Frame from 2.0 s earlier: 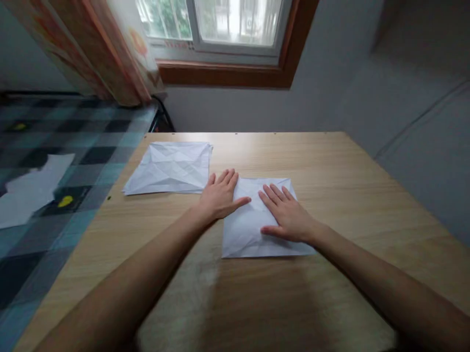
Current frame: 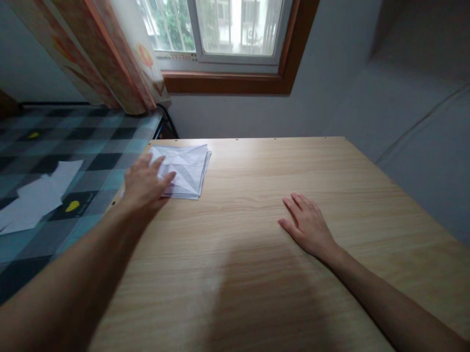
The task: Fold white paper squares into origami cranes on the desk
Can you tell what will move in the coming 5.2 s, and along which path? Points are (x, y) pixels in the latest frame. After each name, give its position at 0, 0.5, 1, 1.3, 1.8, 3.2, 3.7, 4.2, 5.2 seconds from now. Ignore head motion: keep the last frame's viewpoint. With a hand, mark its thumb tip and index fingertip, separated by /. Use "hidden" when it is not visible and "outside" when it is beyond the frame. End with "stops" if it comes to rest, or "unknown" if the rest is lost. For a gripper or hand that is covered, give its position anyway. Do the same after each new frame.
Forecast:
creased white paper square: (175, 170) (175, 170) (172, 171) (172, 171) (172, 171) (171, 163) (175, 165) (186, 161) (268, 219)
left hand: (173, 174)/(164, 158) (182, 182)/(183, 168) (232, 248)/(232, 182) (244, 267)/(246, 215) (240, 249)/(242, 209) (178, 187)/(174, 194) (179, 190)/(179, 196) (192, 178)/(194, 178) (256, 231)/(253, 185)
right hand: (281, 218)/(283, 201) (301, 207)/(297, 193) unknown

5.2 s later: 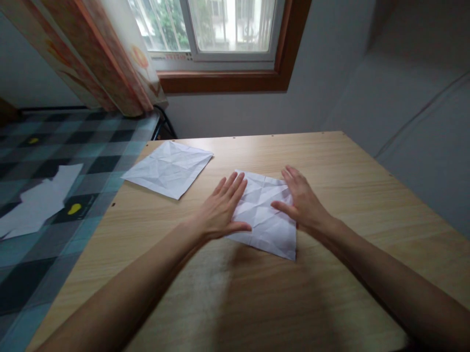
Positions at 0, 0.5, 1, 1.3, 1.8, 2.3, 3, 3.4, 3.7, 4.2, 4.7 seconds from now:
creased white paper square: (261, 212) (259, 210) (256, 208) (251, 210) (247, 216) (248, 215) (251, 195) (255, 195) (253, 195) (256, 197) (242, 200)
left hand: (252, 225)/(248, 181) (258, 218)/(251, 184) (252, 200)/(241, 172) (245, 200)/(230, 176) (233, 249)/(240, 213) (223, 243)/(236, 211) (225, 210)/(206, 172) (252, 210)/(255, 187) (252, 210)/(248, 186) (239, 208)/(235, 182) (253, 228)/(253, 219)
right hand: (270, 201)/(276, 172) (251, 214)/(257, 184) (280, 253)/(279, 208) (296, 272)/(286, 230) (290, 253)/(275, 248) (286, 223)/(270, 217) (289, 197)/(307, 170) (240, 210)/(245, 179) (247, 206)/(254, 184) (274, 215)/(276, 188) (266, 224)/(263, 223)

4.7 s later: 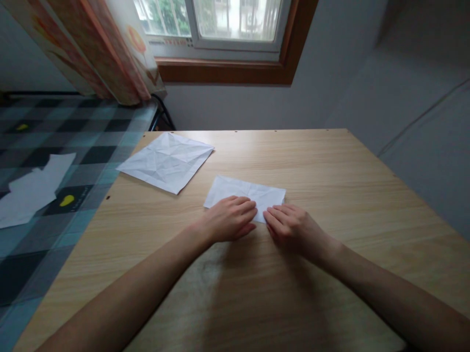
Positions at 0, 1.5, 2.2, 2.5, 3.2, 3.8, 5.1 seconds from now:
creased white paper square: (246, 197) (233, 189) (231, 187) (236, 180) (252, 195) (250, 198) (250, 194)
left hand: (255, 226)/(255, 216) (246, 208)/(251, 189) (248, 208)/(252, 194) (241, 196)/(241, 193) (243, 193)/(240, 186) (242, 205)/(251, 193) (248, 209)/(251, 194)
right hand: (269, 222)/(265, 221) (265, 193)/(255, 180) (268, 200)/(264, 200) (272, 199)/(264, 192) (269, 206)/(255, 204) (264, 211)/(261, 209) (287, 213)/(281, 215)

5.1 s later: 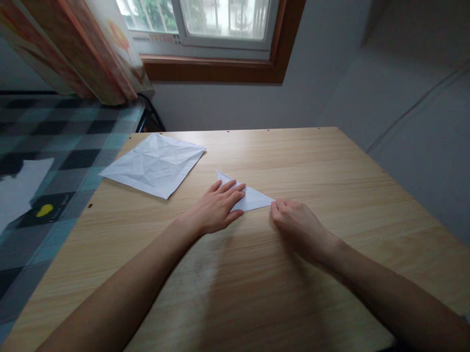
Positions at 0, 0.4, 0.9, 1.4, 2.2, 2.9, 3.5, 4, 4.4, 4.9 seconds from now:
creased white paper square: (244, 197) (242, 197) (248, 178) (248, 189) (250, 189) (246, 191) (251, 189) (255, 192) (249, 199) (249, 201)
left hand: (243, 213)/(245, 196) (246, 221)/(248, 194) (236, 185)/(238, 193) (239, 181)/(237, 189) (265, 225)/(246, 172) (257, 214)/(243, 170) (252, 211)/(248, 173) (243, 210)/(249, 173) (228, 198)/(244, 180) (240, 212)/(245, 198)
right hand: (282, 215)/(276, 217) (265, 205)/(264, 207) (274, 183)/(284, 159) (253, 190)/(256, 196) (248, 193)/(255, 194) (245, 201)/(247, 179) (251, 194)/(251, 181) (257, 194)/(257, 179) (266, 193)/(250, 186) (241, 212)/(243, 172)

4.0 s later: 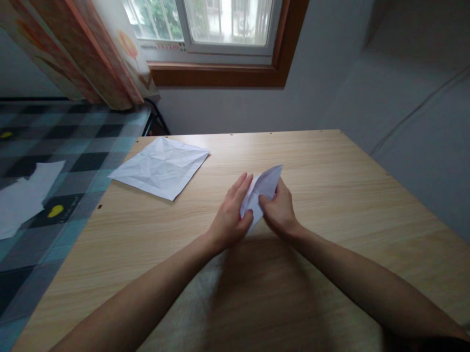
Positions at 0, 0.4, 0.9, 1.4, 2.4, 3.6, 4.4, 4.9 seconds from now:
creased white paper square: (259, 194) (253, 200) (253, 203) (251, 203) (251, 197) (252, 198) (254, 203) (257, 204)
left hand: (248, 211)/(253, 176) (233, 199)/(248, 182) (244, 214)/(249, 200) (243, 212)/(246, 198) (247, 218)/(241, 204) (242, 207)/(245, 206) (251, 219)/(245, 199) (251, 226)/(251, 199)
right hand: (261, 196)/(260, 181) (269, 195)/(254, 188) (246, 214)/(247, 174) (244, 217)/(245, 184) (259, 219)/(258, 209) (263, 207)/(257, 207) (270, 221)/(257, 220) (278, 204)/(268, 206)

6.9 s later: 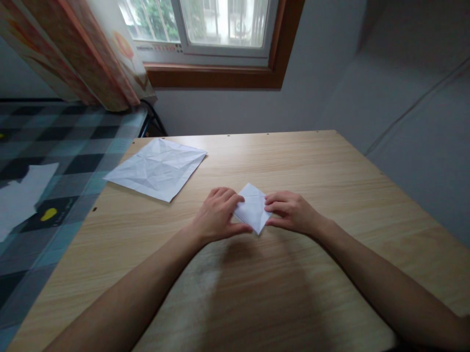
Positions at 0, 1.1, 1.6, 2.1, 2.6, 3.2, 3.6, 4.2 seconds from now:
left hand: (253, 231)/(245, 203) (243, 208)/(237, 211) (242, 207)/(238, 213) (250, 219)/(262, 215) (236, 221)/(244, 212) (247, 210)/(244, 209) (244, 202)/(245, 171) (240, 190)/(239, 194)
right hand: (265, 222)/(267, 215) (269, 203)/(274, 207) (247, 225)/(246, 211) (251, 223)/(244, 212) (263, 215)/(254, 215) (266, 215)/(261, 210) (265, 213)/(254, 215) (257, 228)/(246, 224)

